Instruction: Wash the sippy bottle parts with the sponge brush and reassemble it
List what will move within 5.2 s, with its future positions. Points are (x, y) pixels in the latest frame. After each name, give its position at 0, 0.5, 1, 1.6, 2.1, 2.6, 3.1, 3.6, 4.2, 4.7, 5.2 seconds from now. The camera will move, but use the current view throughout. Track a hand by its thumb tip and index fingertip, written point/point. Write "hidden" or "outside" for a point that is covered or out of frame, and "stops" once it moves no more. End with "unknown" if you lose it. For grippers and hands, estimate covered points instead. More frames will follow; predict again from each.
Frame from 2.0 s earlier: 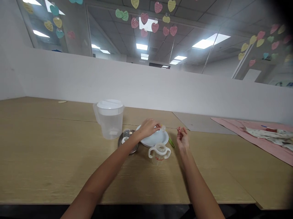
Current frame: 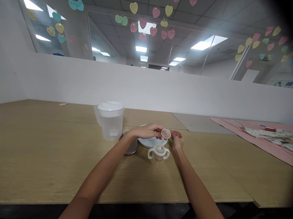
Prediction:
clear sippy bottle with white handles: (158, 155) (158, 155) (158, 155) (158, 155) (158, 155) (158, 155) (158, 155) (158, 155) (158, 153) (154, 155) (152, 153)
white screw collar ring: (125, 141) (125, 141) (132, 132) (161, 130) (161, 132) (161, 129) (161, 128) (163, 129) (167, 146) (157, 150) (154, 148)
clear disc with weighted straw: (166, 133) (161, 148) (161, 148) (161, 148) (161, 148) (161, 148) (161, 148) (161, 148) hidden hidden hidden
left hand: (163, 136)/(169, 139) (132, 134)/(132, 133) (133, 129)/(133, 128) (156, 127)/(159, 124) (161, 129)/(161, 129) (162, 126)/(163, 125) (168, 133)/(166, 129) (165, 127)/(166, 131) (162, 160)/(158, 139) (159, 159)/(153, 139) (157, 157)/(154, 145)
right hand: (171, 131)/(175, 132) (168, 131)/(169, 130) (165, 133)/(165, 131) (163, 130)/(163, 129) (162, 132)/(164, 131) (166, 129)/(162, 128) (164, 129)/(162, 135) (168, 131)/(168, 136) (171, 149)/(177, 148) (160, 146)/(158, 142) (158, 152)/(158, 144)

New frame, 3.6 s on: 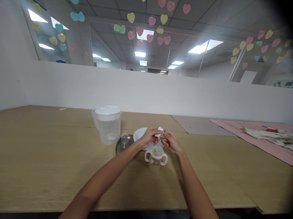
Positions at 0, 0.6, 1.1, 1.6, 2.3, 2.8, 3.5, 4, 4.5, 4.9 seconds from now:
white screw collar ring: (159, 132) (163, 149) (154, 152) stops
left hand: (162, 130)/(164, 134) (160, 164)/(156, 142) (157, 163)/(151, 142) (155, 161)/(152, 148) (156, 161)/(152, 143) (154, 161)/(152, 149) (151, 162)/(153, 147) (153, 163)/(150, 139) (154, 163)/(150, 139) (141, 146)/(140, 133)
right hand: (165, 134)/(166, 139) (168, 152)/(174, 151) (157, 150)/(156, 145) (156, 155)/(156, 147) (159, 156)/(157, 150) (157, 153)/(158, 148) (151, 153)/(153, 144) (152, 154)/(157, 149) stops

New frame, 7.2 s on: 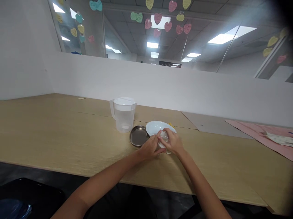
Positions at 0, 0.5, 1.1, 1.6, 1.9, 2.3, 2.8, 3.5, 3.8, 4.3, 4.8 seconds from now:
white screw collar ring: (163, 141) (160, 140) (158, 140) (159, 140) (158, 139) (159, 139) (160, 137) (181, 120) (171, 125) (163, 127) (163, 128)
clear dome bottle cap: (164, 136) (171, 121) hidden hidden hidden hidden hidden hidden hidden hidden hidden
clear disc with weighted straw: hidden hidden hidden hidden hidden hidden hidden (170, 126) (166, 131) hidden hidden
left hand: (166, 151)/(162, 131) (163, 150)/(160, 130) (163, 150)/(158, 129) (163, 151)/(160, 131) (163, 150)/(158, 130) (163, 149)/(159, 131) (163, 150)/(159, 131) (163, 150)/(158, 130) (163, 150)/(158, 130) (164, 133)/(162, 123) (161, 121)/(162, 122)
right hand: (160, 137)/(162, 132) (174, 120)/(171, 118) (160, 138)/(160, 136) (164, 141)/(158, 132) (164, 137)/(159, 126) (165, 140)/(160, 124) (162, 144)/(156, 133) (178, 123)/(179, 117) (168, 128)/(171, 121) (161, 130)/(163, 122) (162, 130)/(163, 123)

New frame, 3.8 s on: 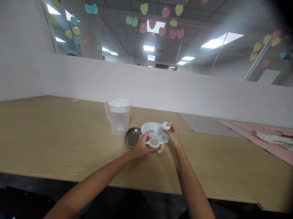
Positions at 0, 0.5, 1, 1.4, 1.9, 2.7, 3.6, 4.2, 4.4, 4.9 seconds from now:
translucent pitcher with white lid: (119, 117) (119, 117) (119, 117) (119, 117) (119, 116) (133, 117) (136, 115) (120, 117) stops
yellow sponge brush with green handle: (168, 128) (168, 128) (168, 128) (168, 128) (168, 128) (168, 128) (168, 128) (168, 128) (171, 135) (179, 128)
white screw collar ring: (167, 126) (158, 128) (158, 129) (157, 133) (155, 138) stops
left hand: (159, 151)/(153, 132) (159, 134)/(157, 124) (156, 123)/(157, 124) (148, 132)/(149, 129) (129, 119)/(109, 115) (136, 127)/(130, 114) (137, 129)/(125, 114) (127, 121)/(109, 117) (131, 121)/(114, 114) (152, 139)/(152, 140)
right hand: (163, 129)/(166, 122) (157, 132)/(158, 123) (158, 131)/(158, 124) (159, 132)/(163, 129) (161, 137)/(159, 139) (169, 132)/(169, 130) (169, 133)/(169, 130) (174, 137)/(174, 140) (173, 140)/(174, 141) (181, 135)/(180, 134)

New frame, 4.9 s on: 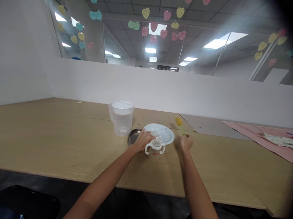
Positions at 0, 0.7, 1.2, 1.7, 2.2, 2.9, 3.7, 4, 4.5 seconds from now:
yellow sponge brush with green handle: (182, 129) (166, 127) (164, 130) (166, 126) (168, 129) (172, 131) (169, 133) (170, 132) (174, 132)
clear disc with weighted straw: hidden (149, 127) (147, 125) (138, 125) (140, 136) hidden hidden hidden hidden
left hand: (154, 140)/(154, 141) (151, 131)/(151, 127) (148, 126)/(149, 126) (140, 125)/(139, 125) (141, 132)/(142, 133) (151, 135)/(152, 136) (153, 136)/(153, 133) (153, 135)/(152, 127) (153, 134)/(156, 127)
right hand: (184, 136)/(183, 135) (177, 128)/(177, 137) (175, 130)/(177, 138) (174, 127)/(176, 130) (181, 127)/(181, 129) (186, 127)/(182, 130) (182, 127)/(178, 130) (185, 127)/(180, 131) (190, 129)/(184, 132)

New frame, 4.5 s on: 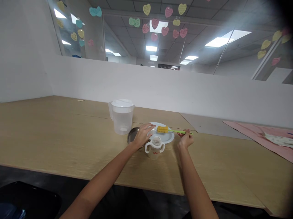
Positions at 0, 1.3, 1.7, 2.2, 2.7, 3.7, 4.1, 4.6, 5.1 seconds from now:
yellow sponge brush with green handle: (174, 131) (173, 130) (167, 129) (176, 130) (172, 133) (169, 133) (167, 128) (171, 131) (175, 132)
clear dome bottle cap: (152, 130) (150, 127) (153, 129) (137, 128) (134, 133) (134, 133) (134, 133) hidden hidden
left hand: (152, 133)/(156, 126) (151, 129)/(149, 122) (155, 132)/(154, 124) (137, 129)/(139, 118) (148, 133)/(152, 130) (155, 137)/(159, 134) (155, 134)/(154, 125) (140, 128)/(142, 129) (138, 133)/(138, 135)
right hand: (190, 129)/(184, 131) (188, 128)/(183, 131) (178, 125)/(176, 129) (192, 129)/(187, 134) (188, 127)/(180, 132) (187, 127)/(181, 132) (184, 126)/(179, 131) (187, 128)/(183, 132) (190, 129)/(184, 133)

